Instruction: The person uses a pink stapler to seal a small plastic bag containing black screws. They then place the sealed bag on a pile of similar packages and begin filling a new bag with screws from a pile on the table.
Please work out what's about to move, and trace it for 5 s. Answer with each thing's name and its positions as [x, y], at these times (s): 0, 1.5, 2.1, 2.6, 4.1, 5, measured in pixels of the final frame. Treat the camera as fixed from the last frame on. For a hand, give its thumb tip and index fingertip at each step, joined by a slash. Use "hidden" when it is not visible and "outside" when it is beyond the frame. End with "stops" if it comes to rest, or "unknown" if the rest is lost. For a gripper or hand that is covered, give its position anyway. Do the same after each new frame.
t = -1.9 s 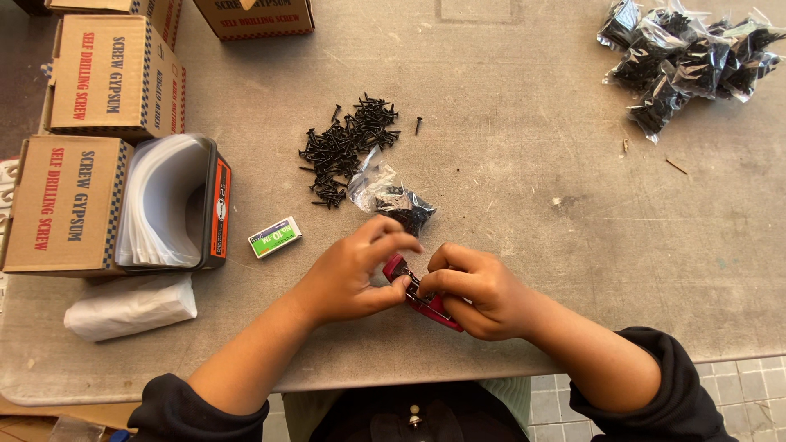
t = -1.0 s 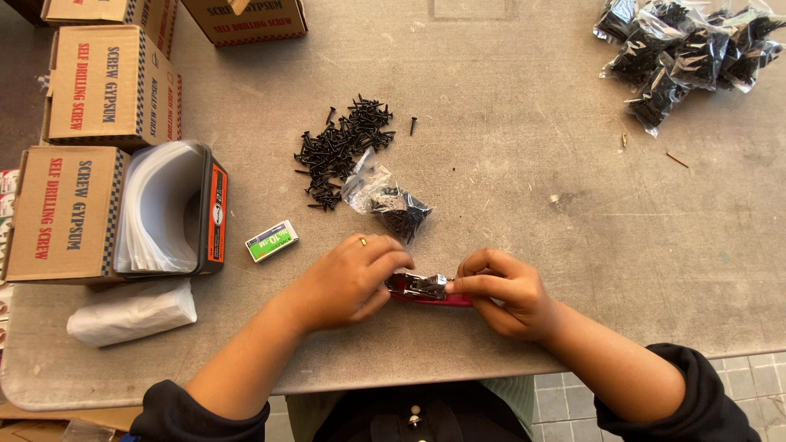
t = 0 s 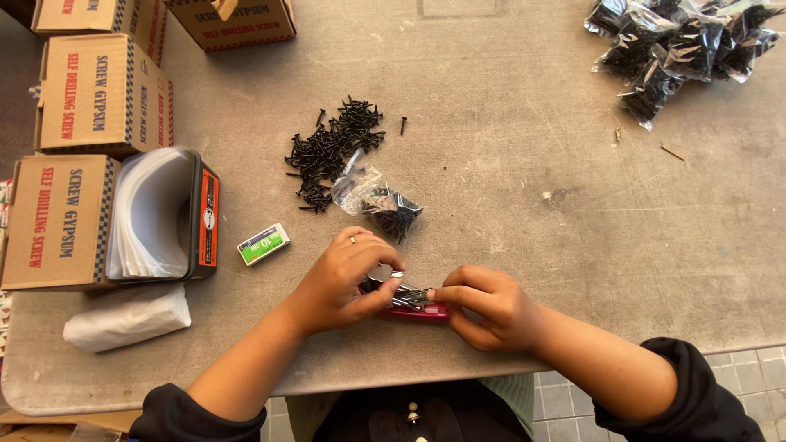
pink stapler: [407, 301] [402, 298] [388, 294] [399, 316] [378, 339] [389, 331]
small strip of staples: [397, 274] hidden [384, 261] [384, 261] hidden hidden
left hand: [400, 281]/[399, 270] [398, 281]/[393, 290] [384, 298]/[389, 279] [381, 287]/[394, 276] [374, 273]/[396, 246] [379, 266]/[397, 243]
right hand: [449, 300]/[434, 301] [445, 307]/[410, 299] [435, 323]/[399, 300] [414, 305]/[410, 289] [381, 281]/[376, 276] [391, 279]/[385, 282]

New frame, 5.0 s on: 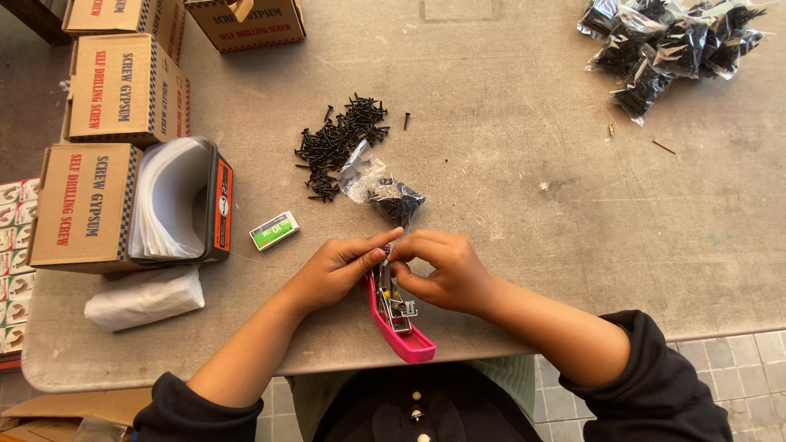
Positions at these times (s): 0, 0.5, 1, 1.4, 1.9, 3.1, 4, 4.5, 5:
pink stapler: [394, 309] [397, 312] [398, 315] [399, 318] [400, 321] [400, 323] [399, 318] [397, 317] [395, 325]
left hand: [384, 249]/[402, 228] [384, 251]/[401, 234] [385, 254]/[404, 236] [389, 252]/[408, 244] [388, 257]/[409, 240] [387, 257]/[409, 243] [386, 257]/[405, 241] [385, 254]/[405, 238] [391, 261]/[410, 246]
right hand: [396, 260]/[391, 262] [396, 256]/[395, 259] [401, 258]/[401, 262] [401, 259]/[403, 265] [402, 268]/[403, 271] [405, 264]/[406, 266] [403, 257]/[399, 258] [406, 267]/[390, 266] [398, 281]/[400, 290]

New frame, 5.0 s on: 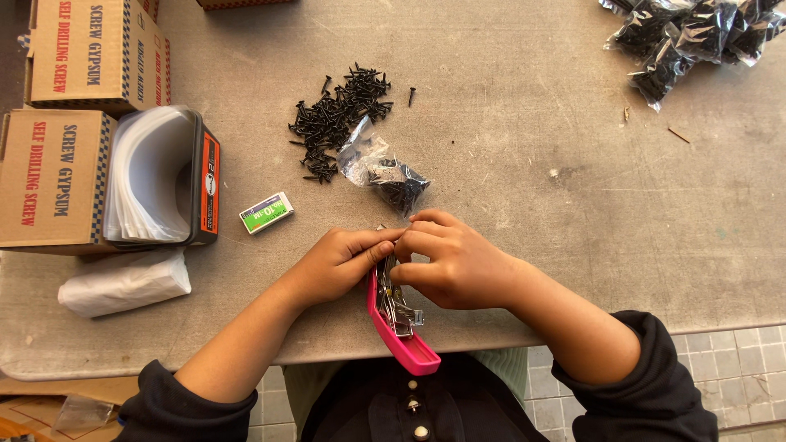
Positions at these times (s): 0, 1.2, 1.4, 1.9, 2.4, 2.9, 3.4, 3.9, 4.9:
pink stapler: [394, 314] [386, 310] [382, 315] [378, 334] [374, 337] [380, 340] [382, 339] [385, 341] [391, 340]
left hand: [391, 247]/[411, 231] [386, 237]/[408, 227] [389, 246]/[413, 234] [393, 262]/[421, 252] [399, 265]/[416, 279] [399, 267]/[425, 257] [401, 265]/[427, 251] [401, 270]/[424, 264] [403, 265]/[420, 259]
right hand: [400, 268]/[401, 278] [396, 258]/[396, 255] [396, 266]/[398, 264] [394, 279]/[391, 292] [400, 270]/[389, 281] [397, 276]/[397, 287] [400, 270]/[391, 280] [402, 272]/[399, 278] [393, 274]/[409, 274]

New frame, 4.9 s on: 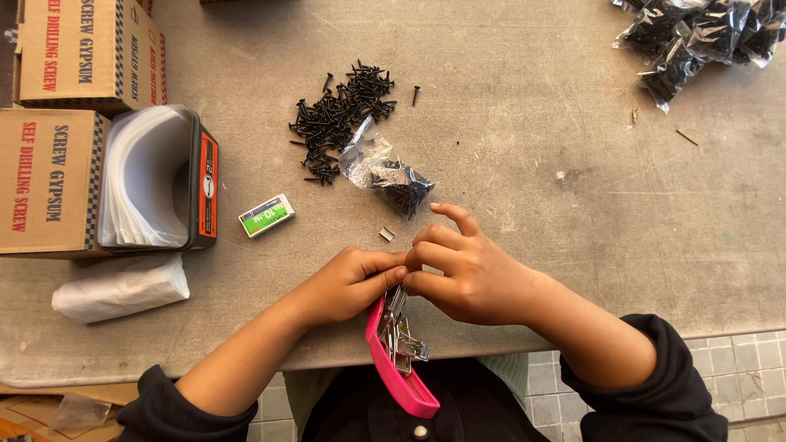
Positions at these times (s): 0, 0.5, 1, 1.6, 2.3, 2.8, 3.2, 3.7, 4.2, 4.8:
pink stapler: [395, 350] [385, 295] [384, 293] [382, 291] [390, 300] [394, 305] [395, 298] [388, 277] [390, 246] [395, 239]
left hand: [407, 272]/[425, 265] [379, 259]/[388, 250] [384, 249]/[385, 254] [393, 232]/[405, 227] [384, 246]/[395, 249] [386, 280]/[407, 255] [384, 279]/[404, 249] [372, 249]/[372, 229] [363, 234]/[356, 221] [388, 246]/[391, 231]
right hand: [398, 283]/[414, 283] [419, 249]/[410, 240] [417, 243]/[411, 244] [416, 247]/[408, 232] [408, 251]/[404, 260] [406, 266]/[406, 274] [408, 266]/[409, 273] [422, 291]/[387, 266] [409, 259]/[411, 248] [415, 249]/[407, 246]

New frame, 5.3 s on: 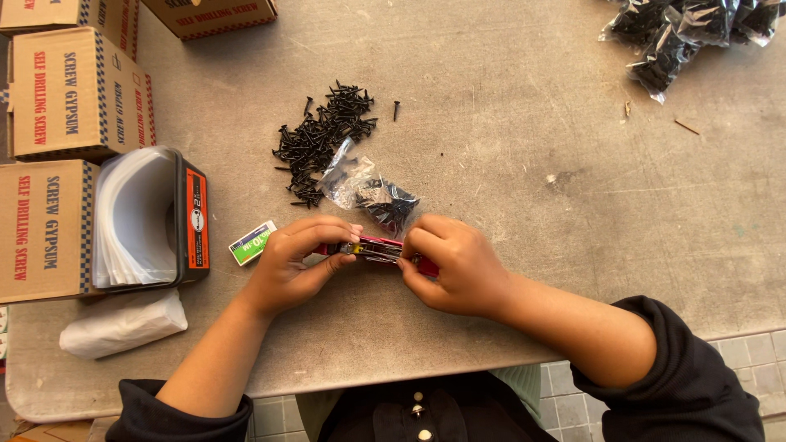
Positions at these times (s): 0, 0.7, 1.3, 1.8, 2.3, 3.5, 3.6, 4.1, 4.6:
pink stapler: [378, 250] [380, 251] [379, 253] [381, 252] [383, 251] [394, 251] [395, 252] [394, 254] [379, 249]
left hand: [359, 254]/[358, 243] [376, 254]/[373, 241] [383, 259]/[382, 247] [386, 256]/[382, 247] [384, 254]/[380, 245] [383, 256]/[377, 246] [384, 256]/[377, 244] [387, 258]/[380, 247] [386, 252]/[377, 242]
right hand: [403, 259]/[411, 258] [399, 249]/[389, 243] [387, 251]/[390, 250] [388, 247]/[392, 252] [385, 265]/[389, 263] [402, 249]/[400, 247] [400, 251]/[403, 247] [392, 258]/[390, 256] [391, 261]/[388, 261]

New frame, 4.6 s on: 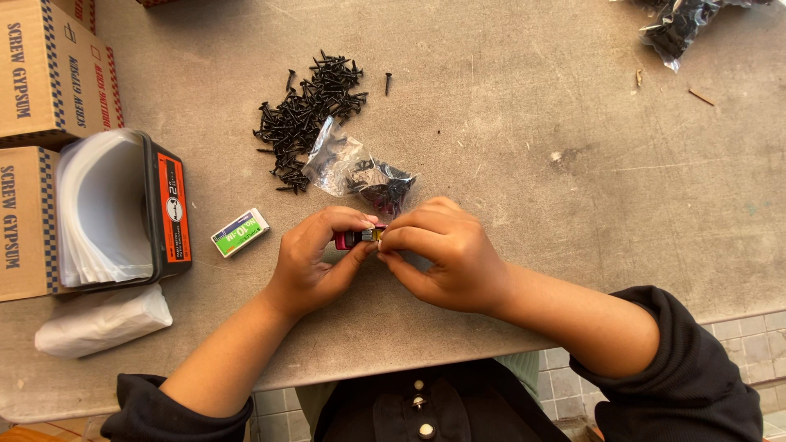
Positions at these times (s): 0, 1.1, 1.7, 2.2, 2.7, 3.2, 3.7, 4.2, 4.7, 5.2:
pink stapler: [372, 237] [380, 237] [399, 238] [387, 241] [387, 243] [384, 242] [374, 229] [315, 172] [327, 216] [374, 287]
small strip of staples: hidden hidden hidden hidden hidden hidden hidden [385, 242] [388, 247] [406, 233]
left hand: [380, 239]/[371, 229] [380, 241]/[372, 232] [380, 249]/[373, 242] [364, 338]/[371, 318] [336, 266]/[381, 284] [333, 271]/[378, 300] [339, 258]/[373, 285] [303, 217]/[300, 226] [305, 220]/[289, 205] [346, 270]/[349, 248]
right hand: [385, 249]/[382, 250] [379, 243]/[380, 238] [420, 220]/[412, 227] [407, 279]/[397, 207] [400, 254]/[404, 233] [405, 253]/[396, 250] [395, 239]/[399, 258] [380, 245]/[384, 233] [406, 254]/[400, 251] [415, 237]/[406, 221]

